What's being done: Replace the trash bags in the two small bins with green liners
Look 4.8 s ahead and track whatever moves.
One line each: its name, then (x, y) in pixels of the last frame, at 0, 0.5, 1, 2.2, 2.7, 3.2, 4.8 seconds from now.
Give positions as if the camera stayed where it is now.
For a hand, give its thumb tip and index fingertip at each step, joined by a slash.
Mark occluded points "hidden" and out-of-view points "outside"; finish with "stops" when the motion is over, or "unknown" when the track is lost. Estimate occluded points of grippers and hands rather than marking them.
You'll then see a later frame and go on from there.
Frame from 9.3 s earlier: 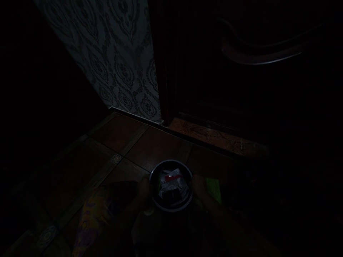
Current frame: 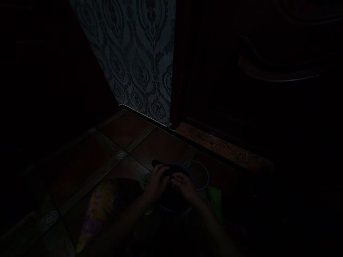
left hand: (165, 179)/(168, 172) (169, 193)/(167, 183) unknown
right hand: (171, 179)/(172, 178) (173, 178)/(174, 174) (191, 160)/(194, 161) (192, 170)/(191, 174) (179, 173)/(177, 175) (178, 190)/(176, 176) (180, 173)/(179, 163)

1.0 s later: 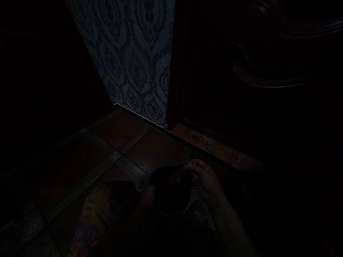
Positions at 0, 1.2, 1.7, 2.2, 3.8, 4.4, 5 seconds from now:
right hand: (189, 162)/(192, 163) (190, 172)/(189, 176) (177, 174)/(174, 177) (174, 192)/(173, 178) (178, 174)/(177, 165) (182, 164)/(179, 168) (175, 166)/(171, 167)

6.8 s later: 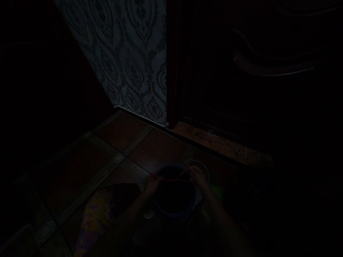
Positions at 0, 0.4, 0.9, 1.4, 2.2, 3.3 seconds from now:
right hand: (190, 167)/(189, 170) (192, 172)/(189, 174) (184, 188)/(188, 193) (165, 175)/(162, 173) (183, 170)/(181, 175) (173, 177)/(169, 179)

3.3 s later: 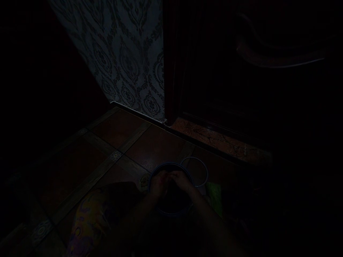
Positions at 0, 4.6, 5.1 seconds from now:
left hand: (169, 176)/(170, 178) (153, 189)/(154, 188) (154, 187)/(155, 187)

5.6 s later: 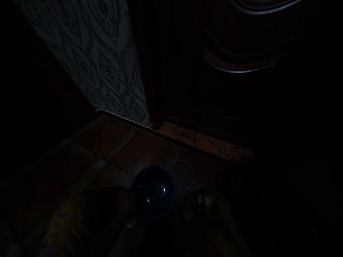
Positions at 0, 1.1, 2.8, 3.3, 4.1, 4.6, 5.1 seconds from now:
green plastic liner: (208, 203) (148, 176) (156, 185) (162, 190) (153, 205) stops
small blue bin: (153, 193) outside stops
left hand: (133, 189)/(128, 186) (136, 179)/(137, 174) (137, 183)/(141, 181) (117, 191)/(120, 196) (154, 187)/(156, 185) (152, 189)/(156, 189) (150, 192)/(149, 193)
right hand: (213, 185)/(212, 185) (153, 187)/(155, 181) (150, 192)/(151, 193) (200, 165)/(199, 163) (151, 198)/(150, 184) (150, 190)/(154, 189) (150, 191)/(155, 192)

